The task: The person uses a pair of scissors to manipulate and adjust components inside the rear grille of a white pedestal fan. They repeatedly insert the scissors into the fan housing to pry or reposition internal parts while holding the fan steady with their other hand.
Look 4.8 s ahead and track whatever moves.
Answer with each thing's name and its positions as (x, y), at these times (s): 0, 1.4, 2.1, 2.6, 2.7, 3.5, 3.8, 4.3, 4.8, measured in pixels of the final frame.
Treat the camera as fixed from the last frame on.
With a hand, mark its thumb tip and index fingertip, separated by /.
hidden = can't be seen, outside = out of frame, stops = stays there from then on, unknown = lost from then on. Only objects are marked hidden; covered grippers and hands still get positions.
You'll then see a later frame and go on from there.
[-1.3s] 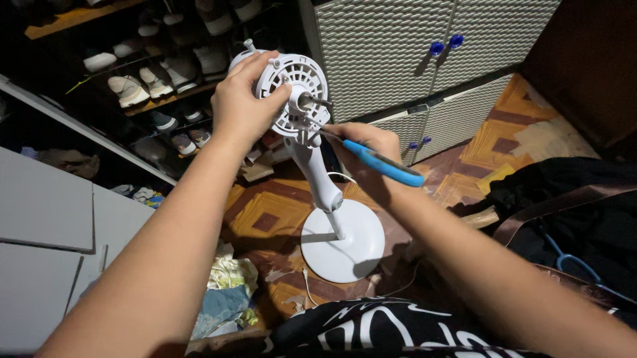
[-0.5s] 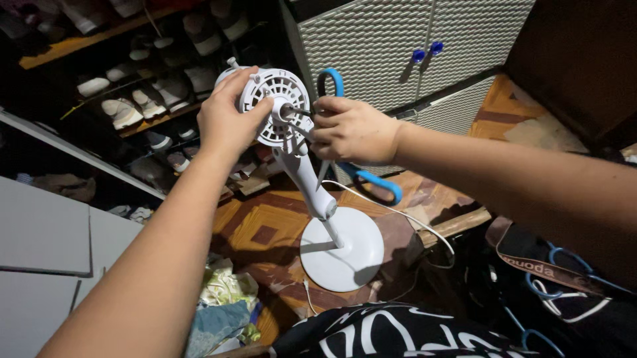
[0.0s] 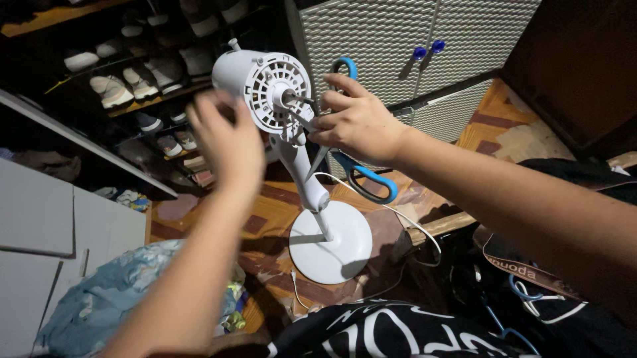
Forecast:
blue-handled scissors: (335, 147) (372, 162) (328, 161) (357, 153) (357, 148) (340, 144) (336, 142) (332, 142) (315, 133)
left hand: (245, 104)/(224, 98) (343, 176)/(333, 174) (337, 138)/(331, 145) (270, 127)/(227, 80) (277, 128)/(234, 65) (268, 125)/(257, 39) (274, 112)/(256, 53) stops
right hand: (327, 144)/(314, 141) (405, 137)/(411, 117) (370, 185)/(351, 163) (377, 143)/(360, 165) (373, 137)/(350, 159) (355, 124)/(327, 156) (344, 126)/(328, 156) (338, 150)/(336, 157) (339, 161)/(338, 156)

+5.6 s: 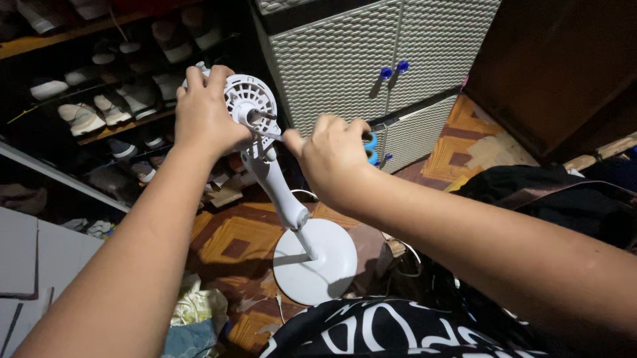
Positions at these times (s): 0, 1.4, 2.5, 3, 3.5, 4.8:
blue-handled scissors: (366, 147) (321, 174) (325, 155) (285, 141) (337, 136) (286, 146)
right hand: (314, 164)/(299, 134) (301, 170)/(303, 160) (304, 154)/(293, 154) (302, 150)/(298, 148) (288, 150)/(292, 144) (297, 152)/(300, 154)

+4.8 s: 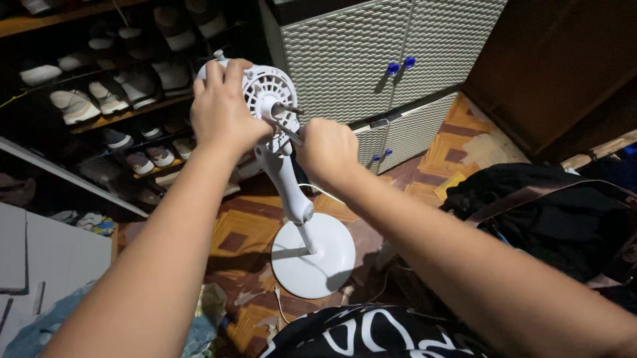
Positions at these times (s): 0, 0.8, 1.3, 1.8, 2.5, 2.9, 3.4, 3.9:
blue-handled scissors: (297, 138) (351, 147) (378, 178) (336, 186) (331, 189) (353, 158) (359, 167) (338, 208)
white pedestal fan: (264, 99) (260, 101) (263, 95) (264, 97) (264, 98) (266, 97) (272, 98) (286, 100)
left hand: (265, 124)/(248, 69) (267, 126)/(248, 71) (268, 120)/(236, 60) (270, 130)/(242, 63) (265, 129)/(246, 64) (268, 126)/(250, 66) (276, 127)/(255, 67) (283, 130)/(269, 66)
right hand: (308, 144)/(311, 146) (299, 141)/(298, 126) (346, 146)/(336, 139) (297, 156)/(295, 157) (274, 137)/(292, 156) (289, 144)/(290, 139) (296, 146)/(292, 140) (308, 157)/(293, 143)

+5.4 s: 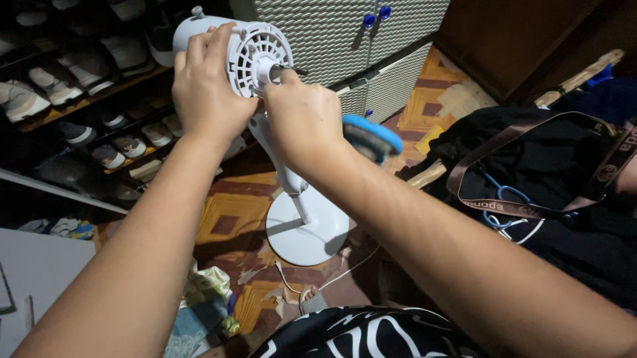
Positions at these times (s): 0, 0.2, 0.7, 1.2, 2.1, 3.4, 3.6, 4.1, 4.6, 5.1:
blue-handled scissors: (350, 129) (350, 98) (348, 143) (357, 130) (351, 128) (351, 134) (349, 133) (350, 136) (352, 134) (354, 130)
left hand: (254, 88)/(231, 25) (260, 87)/(231, 25) (257, 92)/(232, 25) (258, 96)/(234, 26) (266, 91)/(236, 21) (266, 93)/(237, 21) (264, 89)/(238, 21) (265, 82)/(236, 19) (250, 81)/(237, 19) (252, 83)/(240, 21)

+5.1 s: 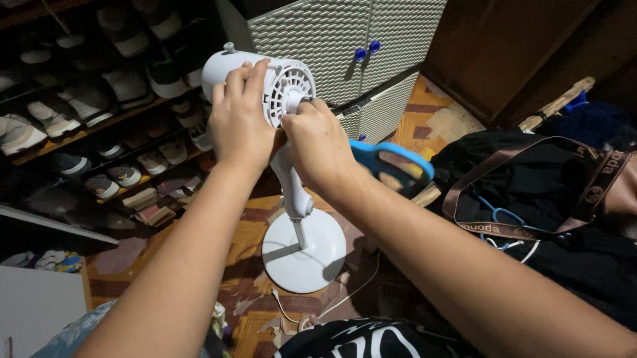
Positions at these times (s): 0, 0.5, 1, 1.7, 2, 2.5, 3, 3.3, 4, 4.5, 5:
blue-handled scissors: (364, 155) (387, 179) (410, 137) (365, 107) (365, 109) (389, 98) (392, 92) (392, 89) (400, 85) (387, 97) (384, 99)
left hand: (270, 114)/(265, 62) (285, 126)/(267, 62) (280, 122)/(247, 59) (284, 115)/(257, 60) (280, 112)/(260, 60) (287, 117)/(260, 63) (285, 120)/(255, 63) (286, 122)/(257, 63) (286, 122)/(257, 62) (278, 98)/(257, 59) (266, 74)/(258, 64)
right hand: (296, 142)/(290, 134) (312, 141)/(299, 125) (371, 73)/(371, 87) (306, 89)/(319, 94) (309, 86)/(322, 96) (315, 88)/(318, 95) (312, 88)/(313, 88) (312, 81)/(316, 84) (313, 80)/(315, 79) (318, 93)/(316, 91) (311, 99)/(310, 98)

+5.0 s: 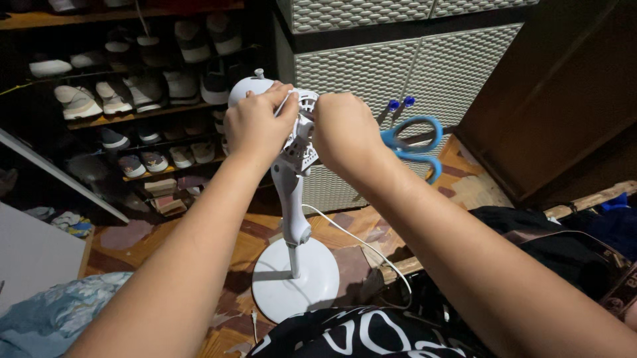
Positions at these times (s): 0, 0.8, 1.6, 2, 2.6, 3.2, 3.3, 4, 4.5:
blue-handled scissors: (390, 140) (396, 130) (394, 119) (393, 111) (397, 123) (399, 113) (396, 112) (391, 115) (395, 122)
left hand: (294, 94)/(291, 85) (299, 120)/(294, 81) (302, 118)/(290, 81) (301, 119)/(288, 82) (300, 119)/(291, 80) (292, 119)/(290, 80) stops
right hand: (326, 124)/(326, 123) (325, 123)/(329, 122) (328, 103)/(327, 102) (324, 107)/(320, 108) (321, 109)/(325, 106) (325, 110)/(317, 107) (322, 117)/(314, 108) (316, 114)/(318, 109) (307, 121)/(324, 114)

